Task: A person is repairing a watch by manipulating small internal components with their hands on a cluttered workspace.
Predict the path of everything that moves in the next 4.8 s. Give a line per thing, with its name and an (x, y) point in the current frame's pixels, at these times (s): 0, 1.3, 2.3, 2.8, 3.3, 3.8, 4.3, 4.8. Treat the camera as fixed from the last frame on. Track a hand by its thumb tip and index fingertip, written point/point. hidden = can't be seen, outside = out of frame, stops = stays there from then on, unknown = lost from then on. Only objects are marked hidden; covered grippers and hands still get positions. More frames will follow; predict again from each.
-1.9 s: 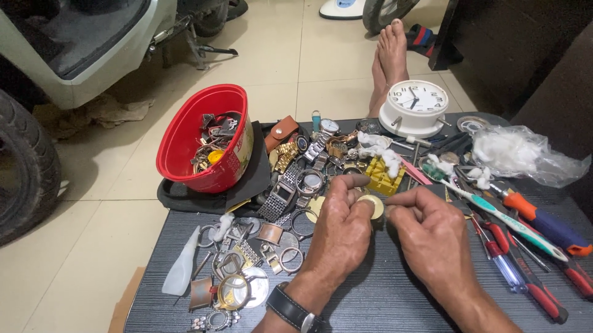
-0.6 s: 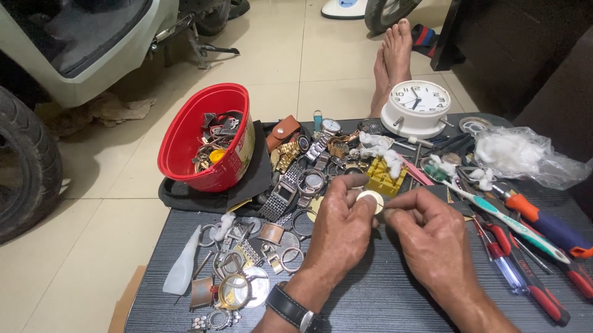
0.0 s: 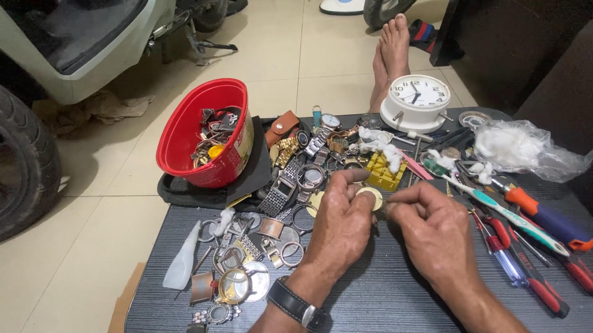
left hand: (367, 199)/(368, 174) (367, 200)/(370, 173) (373, 197)/(377, 182) (367, 200)/(369, 173) (366, 201)/(369, 174) (374, 196)/(378, 182) (370, 201)/(371, 175) (366, 199)/(367, 174)

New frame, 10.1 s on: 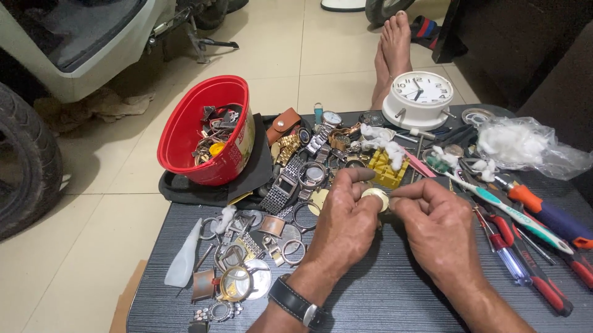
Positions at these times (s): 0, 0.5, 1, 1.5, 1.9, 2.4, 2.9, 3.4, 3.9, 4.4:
left hand: (372, 203)/(372, 172) (367, 201)/(372, 176) (369, 195)/(368, 172) (368, 197)/(369, 172) (370, 201)/(370, 173) (379, 192)/(379, 178) (370, 195)/(369, 171) stops

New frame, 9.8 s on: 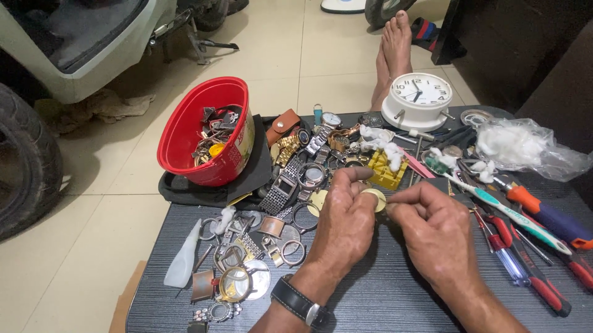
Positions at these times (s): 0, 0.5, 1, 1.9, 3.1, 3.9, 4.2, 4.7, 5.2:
right hand: (395, 210)/(388, 208) (397, 208)/(389, 205) (399, 207)/(394, 203) (394, 209)/(387, 207) (395, 213)/(387, 211) (394, 207)/(389, 203) (396, 204)/(391, 202) (396, 205)/(389, 195) (395, 206)/(390, 202)

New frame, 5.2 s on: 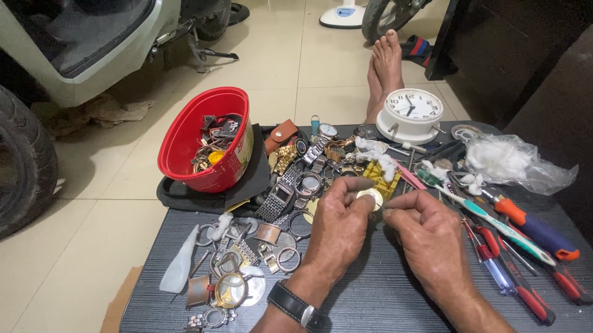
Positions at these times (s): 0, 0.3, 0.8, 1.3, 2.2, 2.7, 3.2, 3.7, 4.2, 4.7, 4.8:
left hand: (368, 202)/(372, 186) (364, 203)/(362, 178) (363, 209)/(367, 179) (364, 199)/(366, 179) (363, 205)/(369, 182) (362, 204)/(366, 181) (362, 202)/(364, 179) (361, 201)/(365, 181) (360, 202)/(365, 179) stops

